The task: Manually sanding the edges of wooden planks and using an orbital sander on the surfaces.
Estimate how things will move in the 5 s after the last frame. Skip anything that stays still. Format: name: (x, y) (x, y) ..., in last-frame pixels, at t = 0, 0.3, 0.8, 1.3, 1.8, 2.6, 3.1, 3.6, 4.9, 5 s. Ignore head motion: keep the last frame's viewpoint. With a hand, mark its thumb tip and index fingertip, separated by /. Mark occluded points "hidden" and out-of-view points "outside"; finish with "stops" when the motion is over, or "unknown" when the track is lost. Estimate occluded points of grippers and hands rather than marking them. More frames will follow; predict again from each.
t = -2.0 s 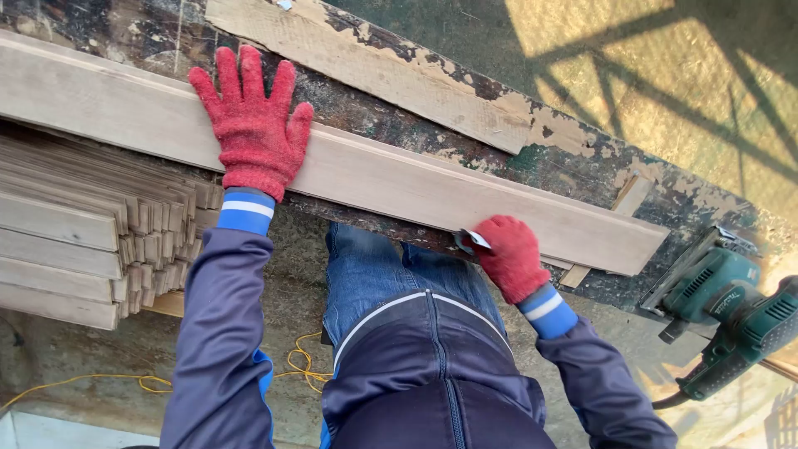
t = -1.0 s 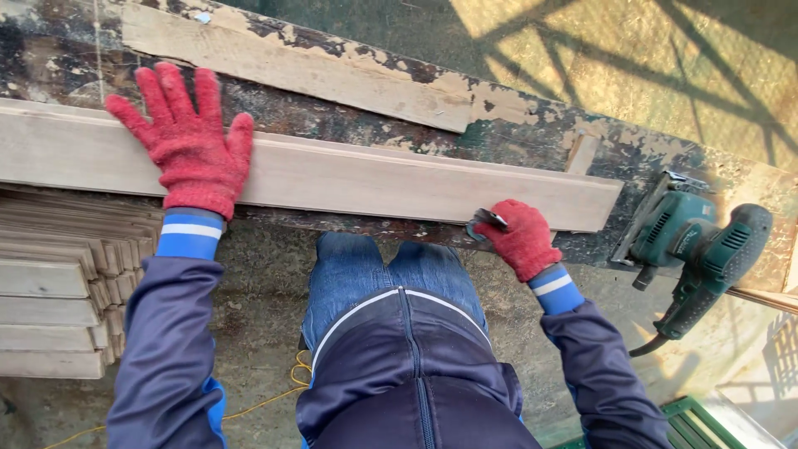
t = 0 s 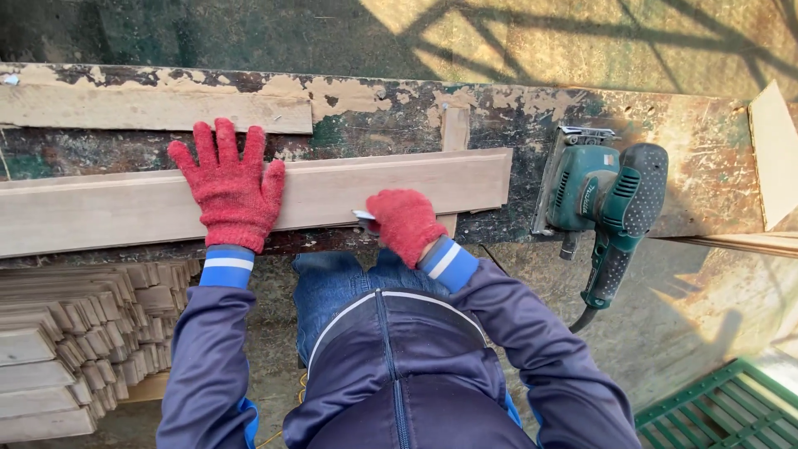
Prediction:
pale grooved wooden plank: (224, 200) (212, 190) (220, 187) (154, 212) (177, 201) (191, 191) (180, 192) (180, 194) (179, 190) (171, 189)
piece of sandpaper: (365, 218) (456, 207) (515, 214) (449, 205) (417, 227) (389, 240) (400, 235) (397, 237) (383, 211) (392, 210)
left hand: (281, 164)/(258, 129) (256, 246)/(250, 161) (253, 174)/(278, 142) (215, 235)/(167, 162) (252, 167)/(217, 131) (247, 157)/(214, 124) (245, 160)/(214, 128) (247, 160)/(214, 127) (239, 153)/(203, 123) (238, 154)/(202, 121)
right hand: (367, 223)/(377, 213) (446, 217)/(464, 213) (504, 216)/(531, 209) (426, 215)/(447, 198) (417, 228)/(422, 220) (386, 243)/(392, 232) (397, 237)/(406, 230) (398, 234)/(401, 228) (379, 213)/(391, 200) (388, 211)/(407, 203)

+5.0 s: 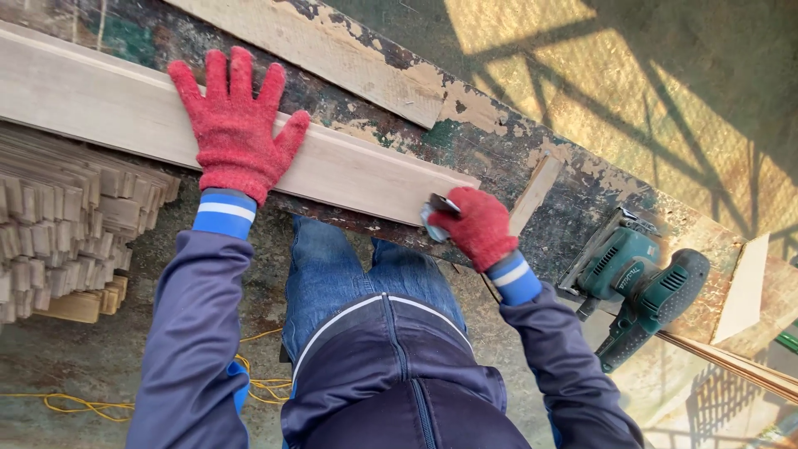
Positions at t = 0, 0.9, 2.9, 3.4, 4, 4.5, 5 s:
pale grooved wooden plank: (218, 133) (172, 92) outside outside (142, 353) outside outside
piece of sandpaper: (438, 215) (561, 202) hidden hidden hidden hidden hidden
left hand: (304, 115)/(272, 67) (277, 173)/(277, 66) outside outside (66, 403)/(68, 391) outside outside
right hand: (435, 215)/(454, 211) (559, 205)/(596, 212) (164, 298)/(148, 265) (127, 302)/(152, 266) (358, 233)/(385, 244) unknown

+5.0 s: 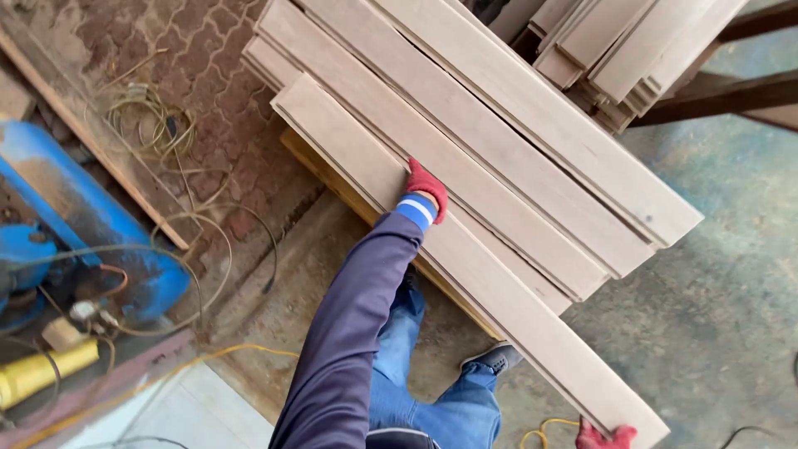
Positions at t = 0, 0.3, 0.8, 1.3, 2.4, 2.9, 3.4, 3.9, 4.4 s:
pale grooved wooden plank: (464, 259) (443, 232) (427, 226) (418, 224) (432, 248) (448, 204) stops
left hand: (436, 207)/(428, 196) (412, 170)/(404, 172) (377, 189)/(365, 197) (374, 187)/(348, 193) (378, 209)/(357, 215) (382, 191)/(367, 200) (412, 268)/(402, 263) (534, 293)/(522, 294) (704, 329)/(673, 313)
right hand: (625, 420)/(618, 413) (615, 392)/(600, 395) (569, 384)/(575, 378) (569, 377)/(556, 375) (588, 389)/(643, 419) (582, 430)/outside outside outside outside

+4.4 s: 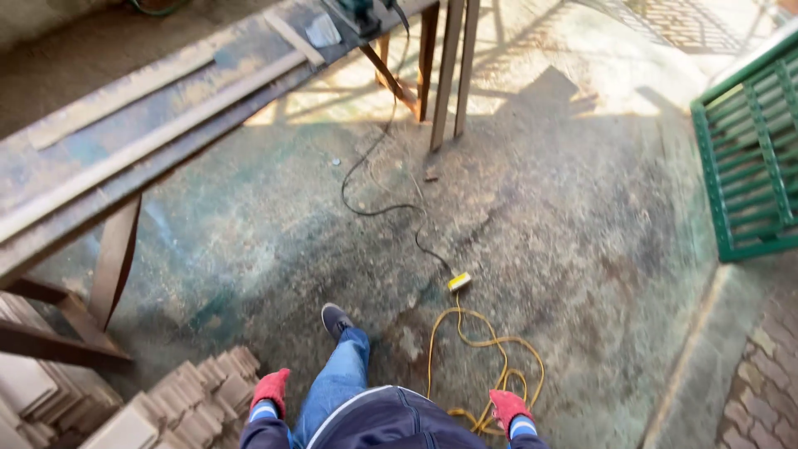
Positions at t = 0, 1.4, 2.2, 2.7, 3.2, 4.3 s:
grooved wooden plank with reddish grain: hidden outside outside (276, 154) (180, 192) (141, 191)
right hand: (493, 391)/(490, 395) outside (408, 41)/(401, 26) unknown

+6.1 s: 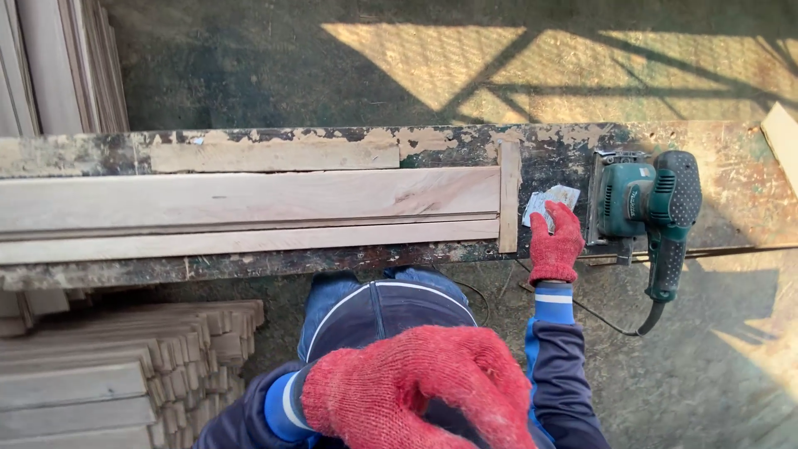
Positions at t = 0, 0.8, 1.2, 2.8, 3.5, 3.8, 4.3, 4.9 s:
piece of sandpaper: (550, 205) (538, 205) (534, 211) stops
teal orbital sander: (648, 203) (648, 203) (648, 203) (508, 218) (237, 214) (224, 211) (178, 207) (118, 205)
right hand: (531, 216)/(547, 204) (544, 215)/(560, 203) (647, 234)/(706, 224) (514, 270)/(514, 261) (272, 230)/(287, 217) (232, 225)/(249, 218) (174, 228)/(191, 217) (117, 210)/(136, 206)

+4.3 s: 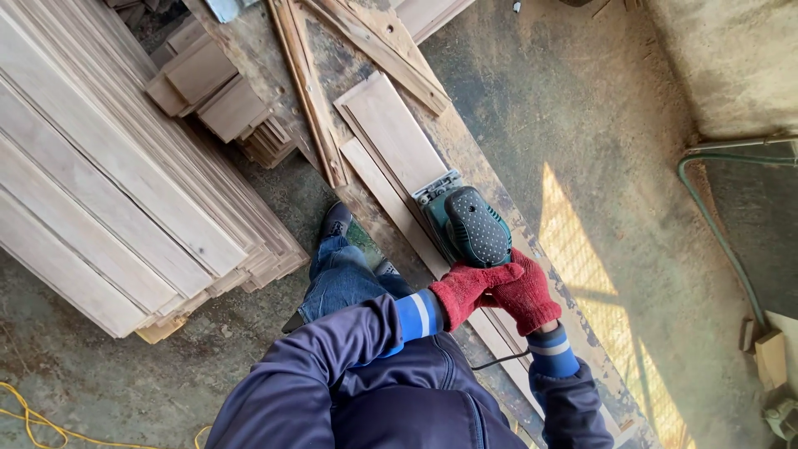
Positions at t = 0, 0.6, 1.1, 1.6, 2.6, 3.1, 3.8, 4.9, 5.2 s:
teal orbital sander: (466, 224) (422, 157) (390, 113) (423, 154) (496, 248) (452, 205) (386, 117) (510, 300) (518, 314)
left hand: (513, 272)/(502, 260) (472, 195)/(457, 191) (435, 147)/(426, 148) (466, 199)/(456, 196) (537, 302)/(530, 300) (498, 251)/(488, 245) (437, 138)/(420, 150) (559, 361)/(543, 360) (569, 377)/(550, 379)
right hand: (486, 267)/(485, 259) (452, 192)/(450, 192) (415, 146)/(416, 145) (441, 193)/(448, 195) (504, 296)/(511, 293) (475, 247)/(474, 242) (412, 155)/(415, 152) (522, 347)/(526, 350) (526, 361)/(531, 366)

